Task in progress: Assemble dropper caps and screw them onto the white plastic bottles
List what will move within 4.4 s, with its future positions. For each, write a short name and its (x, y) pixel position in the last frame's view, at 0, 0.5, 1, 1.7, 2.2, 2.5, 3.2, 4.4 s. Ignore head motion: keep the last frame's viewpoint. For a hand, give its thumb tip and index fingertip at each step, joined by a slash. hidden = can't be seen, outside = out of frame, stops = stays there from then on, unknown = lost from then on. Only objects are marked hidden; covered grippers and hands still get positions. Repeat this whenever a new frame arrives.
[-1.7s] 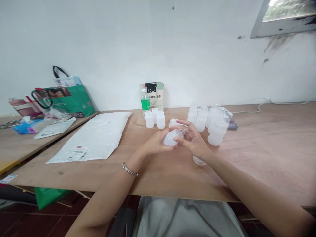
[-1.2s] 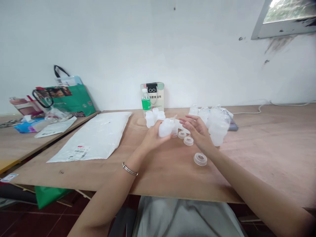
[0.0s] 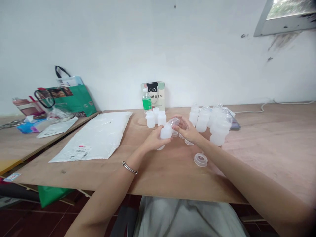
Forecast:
white plastic bottle: (165, 134) (165, 130) (136, 123) (135, 126) stops
white plastic bottle: (151, 120) (151, 120) (151, 120) (151, 117) (160, 127) (168, 137) (167, 149) (165, 150)
translucent dropper cap: (169, 127) (169, 120) (135, 117) stops
translucent dropper cap: (189, 142) (189, 142) (189, 142) (190, 139) (189, 131) (188, 123) (182, 137) (181, 141)
clear dome cover: (173, 122) (171, 117) (134, 113) stops
left hand: (172, 139)/(168, 131) (170, 133)/(165, 125) (142, 125)/(133, 120) (155, 119)/(144, 110) unknown
right hand: (172, 127)/(173, 119) (173, 123)/(173, 112) (185, 126)/(187, 127) (188, 143)/(188, 137) (185, 137)/(186, 131) (181, 130)/(182, 121) (180, 144)/(179, 135) (180, 150)/(171, 138)

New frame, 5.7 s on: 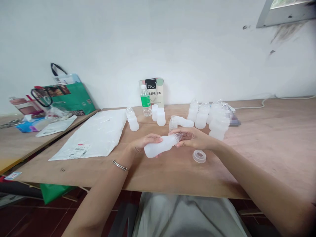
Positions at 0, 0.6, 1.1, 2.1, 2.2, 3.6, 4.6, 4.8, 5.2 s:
white plastic bottle: (160, 146) (160, 147) (158, 145) (160, 145) (162, 147) (165, 139) (161, 129) (161, 130) (164, 134)
translucent dropper cap: (178, 138) (177, 139) (176, 139) (177, 137) (177, 138) (177, 133) (167, 121) (167, 121) (171, 125)
clear dome cover: hidden hidden hidden hidden hidden hidden (173, 120) (180, 110) (175, 119)
left hand: (163, 140)/(167, 148) (164, 143)/(170, 146) (161, 137)/(166, 147) (164, 139)/(168, 146) (165, 141)/(169, 147) (169, 145)/(172, 134) (166, 133)/(163, 123) (166, 133)/(164, 124) (169, 137)/(169, 126)
right hand: (177, 146)/(168, 135) (173, 140)/(173, 139) (177, 146)/(170, 137) (176, 144)/(171, 136) (174, 139)/(176, 141) (173, 140)/(176, 131) (170, 121)/(172, 117) (184, 106)/(181, 108) (177, 121)/(176, 115)

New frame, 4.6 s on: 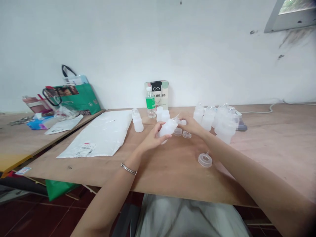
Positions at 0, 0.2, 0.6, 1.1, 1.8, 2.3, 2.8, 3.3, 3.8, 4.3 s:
white plastic bottle: (167, 130) (167, 131) (170, 136) (173, 138) (151, 125) (147, 121) (148, 126) stops
white plastic bottle: (165, 116) (165, 116) (165, 116) (165, 116) (165, 116) (165, 116) (167, 118) (174, 120) (176, 140) (177, 139)
translucent dropper cap: (173, 123) (173, 123) (178, 127) (180, 128) (151, 117) (146, 115) (147, 117) stops
translucent dropper cap: (187, 134) (187, 134) (187, 134) (187, 134) (187, 134) (187, 133) (188, 131) (193, 118) (184, 128) (184, 126)
clear dome cover: (179, 122) (187, 113) (183, 122) (186, 123) (151, 113) (145, 112) stops
left hand: (171, 135)/(168, 125) (171, 135)/(170, 126) (174, 139)/(175, 128) (177, 141)/(177, 130) (155, 126)/(148, 120) (154, 123)/(141, 114) (167, 120)/(160, 113) (176, 126)/(169, 117) (178, 145)/(179, 134) (179, 142)/(178, 134)
right hand: (175, 123)/(177, 120) (190, 108)/(186, 111) (183, 123)/(182, 118) (185, 127)/(181, 120) (189, 121)/(189, 119) (185, 133)/(186, 126) (185, 134)/(185, 131) (190, 121)/(191, 116) (183, 136)/(178, 123) (181, 136)/(179, 123)

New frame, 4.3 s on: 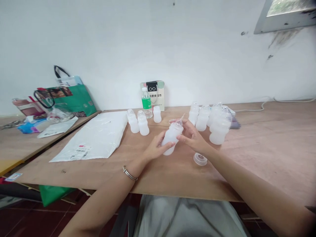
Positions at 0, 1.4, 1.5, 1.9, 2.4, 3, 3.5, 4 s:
white plastic bottle: (170, 140) (168, 139) (169, 139) (167, 140) (168, 142) (160, 131) (163, 135) (166, 138)
translucent dropper cap: (178, 126) (176, 128) (177, 129) (174, 129) (176, 130) (163, 120) (169, 127) (173, 129)
clear dome cover: (174, 127) (174, 127) (174, 127) (174, 127) (174, 127) (174, 127) (180, 119) (176, 125)
left hand: (174, 143)/(174, 134) (171, 145)/(171, 135) (172, 145)/(172, 134) (169, 142)/(170, 133) (172, 143)/(174, 137) (166, 132)/(162, 126) (170, 137)/(166, 134) (172, 140)/(169, 135)
right hand: (176, 136)/(174, 124) (189, 121)/(178, 116) (188, 124)/(172, 120) (179, 130)/(173, 122) (175, 137)/(170, 125) (181, 118)/(180, 115) (183, 116)/(180, 116) (176, 127)/(174, 121)

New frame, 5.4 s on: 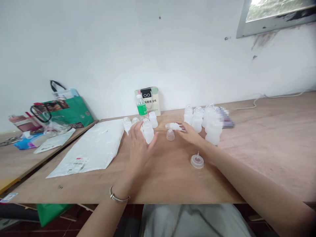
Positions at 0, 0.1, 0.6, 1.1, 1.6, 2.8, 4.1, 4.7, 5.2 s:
white plastic bottle: (154, 120) (154, 120) (154, 120) (151, 97) (169, 144) hidden (173, 154) stops
translucent dropper cap: (197, 161) (197, 161) (197, 161) (197, 161) (185, 130) (172, 138) (172, 142) stops
left hand: (155, 132)/(144, 120) (157, 125)/(149, 115) (154, 116)/(152, 114) (153, 93)/(155, 95) (174, 142)/(170, 129) unknown
right hand: (175, 130)/(174, 123) (176, 129)/(174, 124) (175, 127)/(176, 130) (182, 141)/(186, 138) (183, 137)/(183, 131) (169, 142)/(167, 136) (171, 144)/(173, 138) (177, 140)/(169, 128) (190, 121)/(182, 127)

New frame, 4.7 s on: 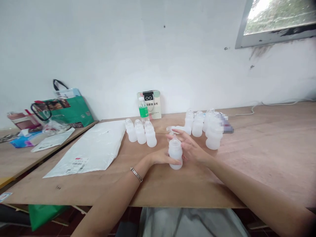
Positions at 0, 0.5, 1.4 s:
clear dome cover: (172, 137) (172, 137) (178, 131)
right hand: (180, 143)/(172, 131) (193, 125)/(184, 130) (174, 131)/(176, 126)

